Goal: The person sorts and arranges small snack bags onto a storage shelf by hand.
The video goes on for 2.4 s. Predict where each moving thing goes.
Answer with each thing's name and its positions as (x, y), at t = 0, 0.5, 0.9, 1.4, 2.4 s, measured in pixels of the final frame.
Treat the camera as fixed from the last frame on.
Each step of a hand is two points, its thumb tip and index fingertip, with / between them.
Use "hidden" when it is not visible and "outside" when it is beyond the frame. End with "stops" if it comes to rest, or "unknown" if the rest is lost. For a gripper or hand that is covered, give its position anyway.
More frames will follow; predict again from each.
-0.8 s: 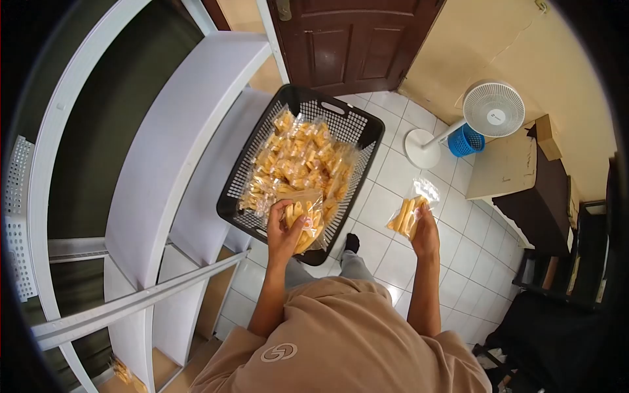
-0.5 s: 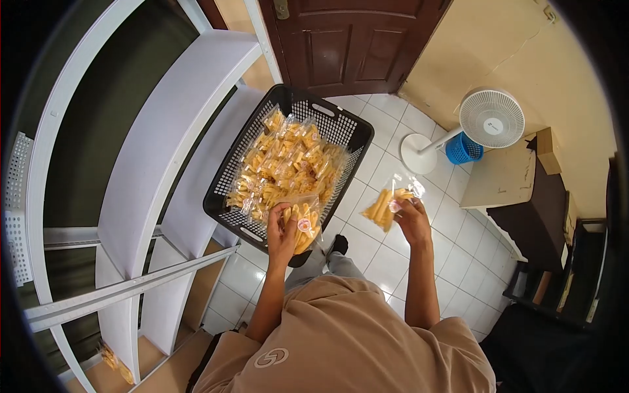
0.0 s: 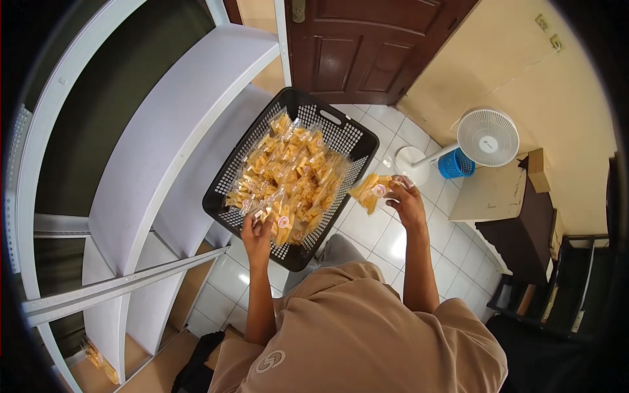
clear bag of yellow snack sticks: (277, 218) (294, 175) (332, 133) (314, 139) (314, 139)
clear bag of yellow snack sticks: (374, 191) (353, 138) (353, 142) (330, 148) (330, 144)
left hand: (271, 218)/(262, 208) (283, 188)/(279, 186) (332, 137)/(328, 135) (322, 151)/(320, 146) (300, 219)/(291, 216)
right hand: (393, 182)/(390, 181) (370, 132)/(369, 131) (368, 135)/(367, 136) (340, 143)/(337, 144) (334, 138)/(326, 129)

